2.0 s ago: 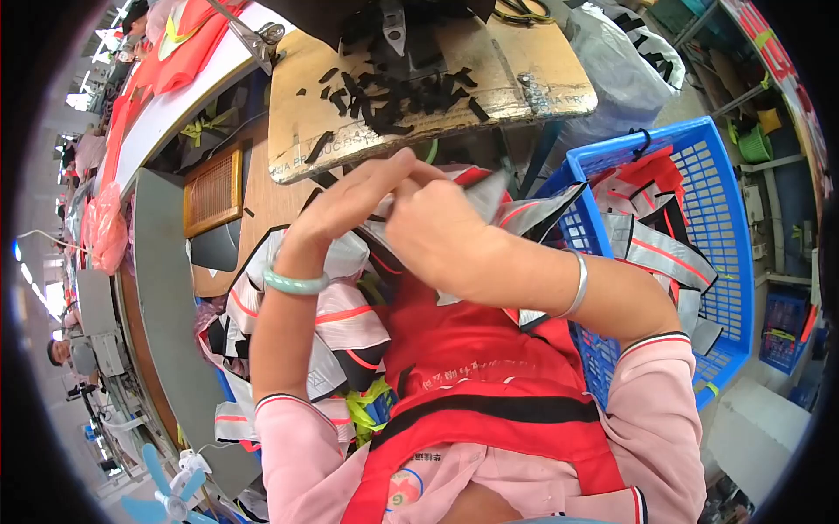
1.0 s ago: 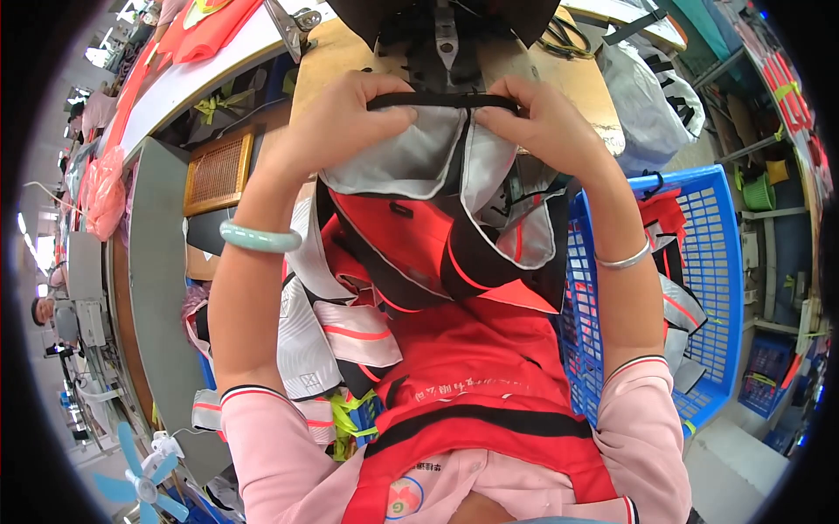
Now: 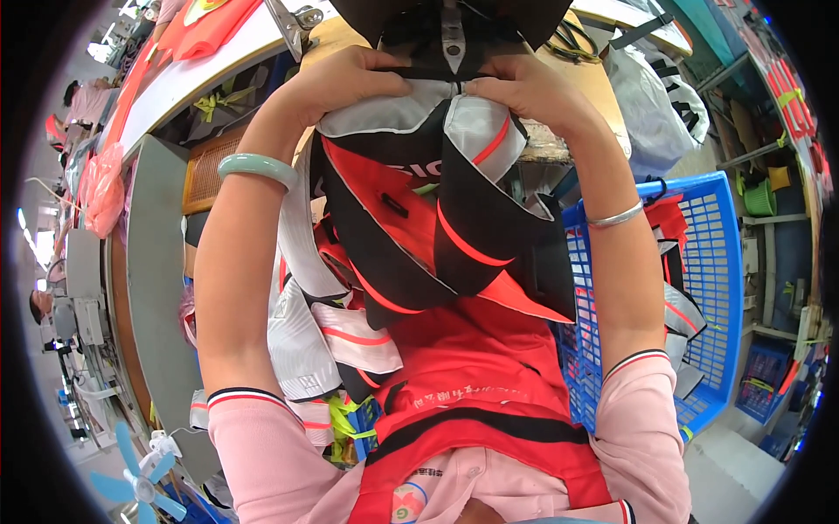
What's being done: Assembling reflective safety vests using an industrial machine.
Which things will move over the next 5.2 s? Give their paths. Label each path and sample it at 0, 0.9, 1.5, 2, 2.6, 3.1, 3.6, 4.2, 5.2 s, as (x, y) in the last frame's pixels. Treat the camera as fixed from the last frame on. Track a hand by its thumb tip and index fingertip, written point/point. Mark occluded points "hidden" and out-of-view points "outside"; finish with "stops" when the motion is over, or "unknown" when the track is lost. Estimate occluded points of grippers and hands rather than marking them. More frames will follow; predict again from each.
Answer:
grey, black and orange reflective vest panel: (482, 203) (483, 197) (473, 351) (492, 356) (463, 453) (510, 421) (468, 478) (499, 478) (518, 232)
grey, black and orange reflective vest panel: (387, 196) (387, 191) (366, 306) (370, 275) (384, 318) (410, 328) (393, 323) (385, 330) (382, 217)
left hand: (401, 89)/(403, 81) (405, 82)/(407, 75) (458, 215)/(461, 192) (457, 273)/(454, 248) (543, 349)/(537, 345) (529, 399)/(542, 373) (495, 369)/(527, 351) (472, 420)/(479, 382) (430, 123)/(424, 112)
right hand: (469, 88)/(475, 90) (480, 80)/(480, 84) (452, 264)/(426, 178) (510, 271)/(524, 259) (615, 325)/(629, 324) (502, 358)/(500, 335) (555, 408)/(546, 385) (487, 425)/(493, 412) (497, 113)/(500, 113)

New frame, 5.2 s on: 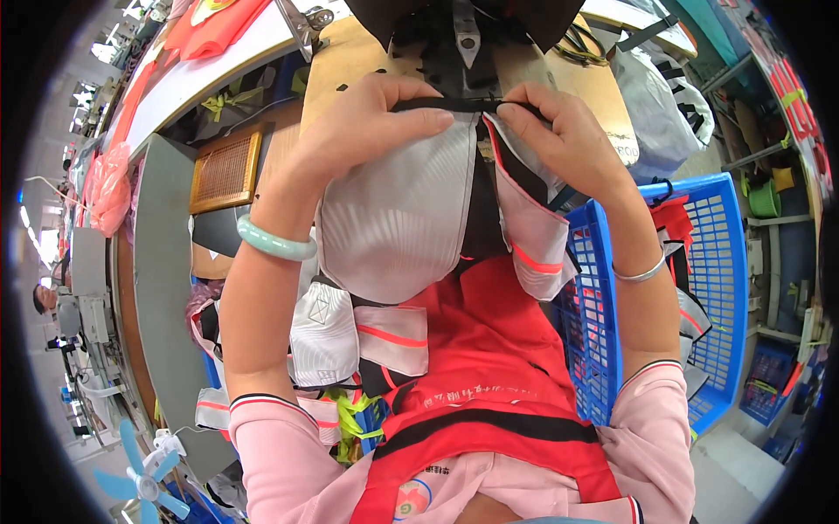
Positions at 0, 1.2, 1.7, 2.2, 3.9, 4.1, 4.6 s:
grey, black and orange reflective vest panel: (531, 229) (664, 300) (658, 359) (679, 327) stops
grey, black and orange reflective vest panel: (393, 216) (414, 231) (467, 243) (478, 258) (478, 226) (470, 209) (466, 195)
left hand: (442, 123)/(435, 113) (434, 191)/(428, 179) (556, 315)/(559, 305) (491, 352)/(515, 339) (450, 162)/(447, 156) (447, 124)/(445, 118) (445, 89)/(443, 84)
right hand: (507, 114)/(509, 114) (795, 282)/(782, 287) (794, 277)/(792, 251) (504, 299)/(500, 301) (506, 152)/(499, 153) (502, 122)/(495, 125) (492, 93)/(489, 94)

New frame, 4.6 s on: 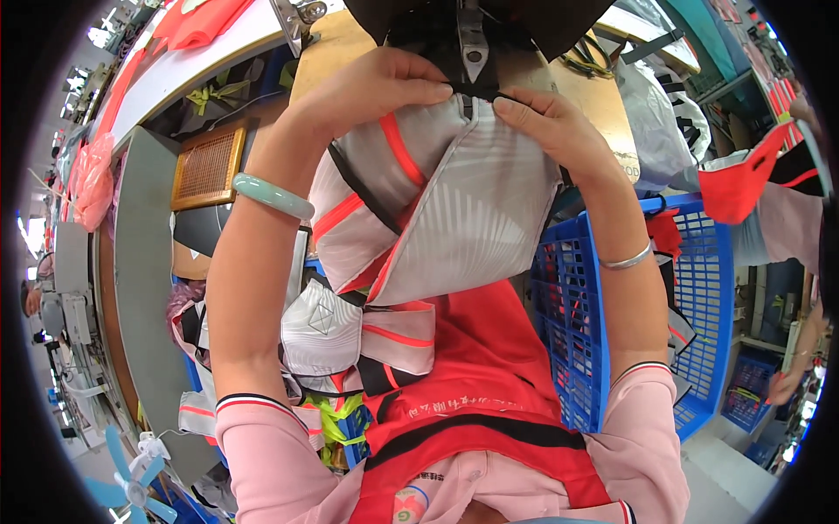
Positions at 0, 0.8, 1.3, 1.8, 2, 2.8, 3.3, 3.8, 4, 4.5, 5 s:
grey, black and orange reflective vest panel: (459, 210) (412, 222) (452, 307) (452, 286) (428, 270) (409, 246) (389, 252) (204, 292) (228, 269) (255, 301) (255, 301)
grey and orange vest panel with zip pocket: hidden (659, 192) (659, 192) (659, 192) (659, 192) (659, 192) (659, 192) (667, 189) (665, 183) (749, 310) (714, 372)
left hand: (445, 97)/(442, 90) (410, 114)/(405, 103) (432, 301)/(402, 276) (462, 228)/(451, 192) (462, 185)/(450, 163) (440, 101)/(433, 96) (367, 153)/(365, 151) (162, 310)/(171, 304) (216, 332)/(224, 335) (221, 314)/(220, 297) (643, 461)/(670, 451)
right hand: (496, 105)/(490, 103) (492, 276)/(486, 263) (457, 321)/(445, 295) (509, 205)/(505, 194) (501, 157)/(498, 155) (484, 84)/(481, 96) (569, 113)/(556, 122) (598, 184)/(625, 160) (634, 183)/(632, 185) (761, 382)/(765, 362) (721, 494)/(728, 474)

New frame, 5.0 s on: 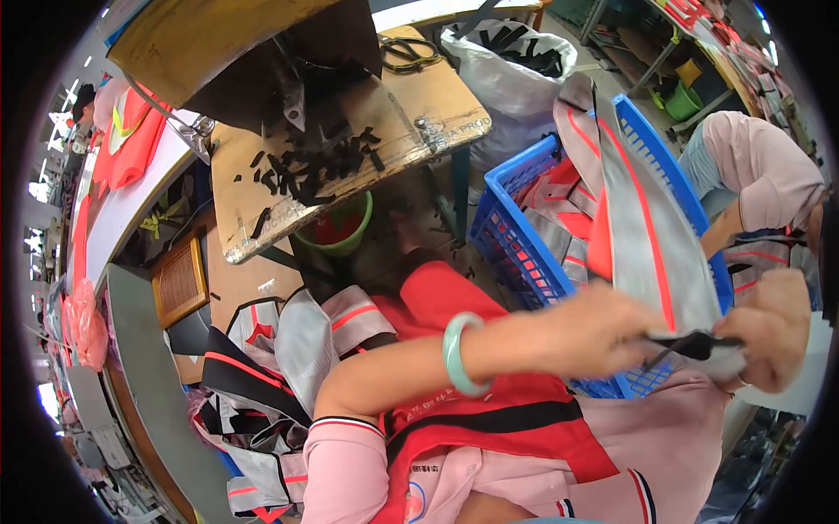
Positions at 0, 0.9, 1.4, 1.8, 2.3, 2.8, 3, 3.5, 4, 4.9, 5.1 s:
grey and orange vest panel with zip pocket: (642, 236) (408, 243) (407, 242) (391, 222) (382, 199) (379, 193) (383, 192) (362, 234) (323, 248) (314, 209) (309, 209)
left hand: (626, 361)/(654, 338) (321, 171)/(327, 166) (319, 180)/(324, 175) (298, 152)/(307, 156) (304, 132)/(304, 145) (298, 123)/(302, 136) (260, 135)/(274, 143) (315, 231)/(305, 212) (285, 228)/(278, 206) (273, 193)/(274, 185) (271, 192)/(274, 186)
right hand: (735, 347)/(728, 321) (345, 179)/(355, 168) (359, 177)/(359, 169) (339, 153)/(341, 154) (332, 136)/(336, 136) (332, 128)/(333, 128) (341, 121)/(344, 120) (374, 176)/(373, 173) (331, 167)/(334, 170) (325, 133)/(330, 142) (320, 131)/(327, 140)

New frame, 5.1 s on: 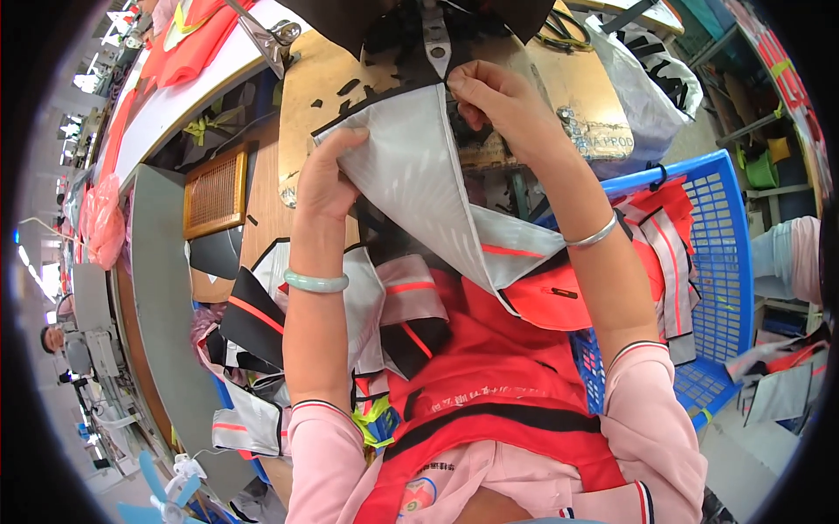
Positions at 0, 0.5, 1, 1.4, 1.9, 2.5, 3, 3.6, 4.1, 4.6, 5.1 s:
grey, black and orange reflective vest panel: (258, 316) (258, 316) (258, 316) (258, 316) (258, 316) (258, 316) (258, 316) (282, 325) (256, 380) (359, 357) (382, 364)
grey and orange vest panel with zip pocket: (426, 183) (435, 186) (475, 240) (674, 265) (505, 273) (453, 198) (505, 231) (732, 353) hidden hidden hidden
left hand: (358, 132)/(362, 125) (355, 126)/(363, 115) (409, 209)/(424, 174) (353, 282)/(358, 254) (467, 189)/(444, 164) (409, 96)/(405, 99) (431, 174)/(427, 152) (285, 339)/(291, 336) (227, 406)/(227, 379) (371, 369)/(358, 347) (327, 409)/(304, 403)
right hand: (449, 79)/(451, 91) (448, 65)/(441, 79) (502, 307)/(498, 262) (701, 288)/(701, 262) (533, 233)/(510, 193) (477, 168)/(481, 165) (546, 223)/(531, 204) (692, 266)/(698, 254) (373, 381)/(327, 359) (485, 383)/(467, 373) (593, 380)/(604, 359)

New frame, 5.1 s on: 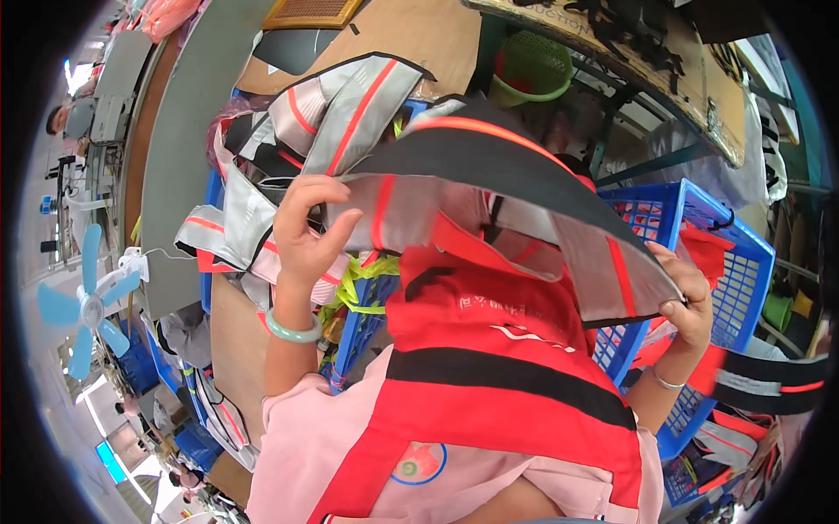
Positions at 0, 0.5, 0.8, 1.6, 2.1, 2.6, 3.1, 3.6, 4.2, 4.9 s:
grey, black and orange reflective vest panel: (485, 177) (534, 219) (564, 196) (653, 250) (668, 295) (654, 242) (710, 243) (718, 119) (701, 91) (707, 87)
grey and orange reflective vest panel with stitched square: hidden (425, 155) (425, 155) (425, 155) (462, 145) (504, 189) (498, 203) (508, 116) (515, 113) (518, 102)
left hand: (362, 214)/(343, 190) (430, 256)/(428, 228) (498, 252)/(502, 222) (567, 232)/(616, 194) (641, 192)/(668, 194) (600, 159)/(618, 142) (629, 140)/(626, 137) (647, 18)/(630, 16) (640, 5)/(625, 4) outside
right hand: (660, 313)/(668, 303) (656, 252)/(661, 238) (526, 307)/(531, 231) (651, 279)/(644, 250) (774, 283)/(771, 256) (634, 186)/(648, 170) (667, 164)/(669, 145) (680, 49)/(673, 50) (670, 28)/(662, 30) (673, 21)/(664, 22)

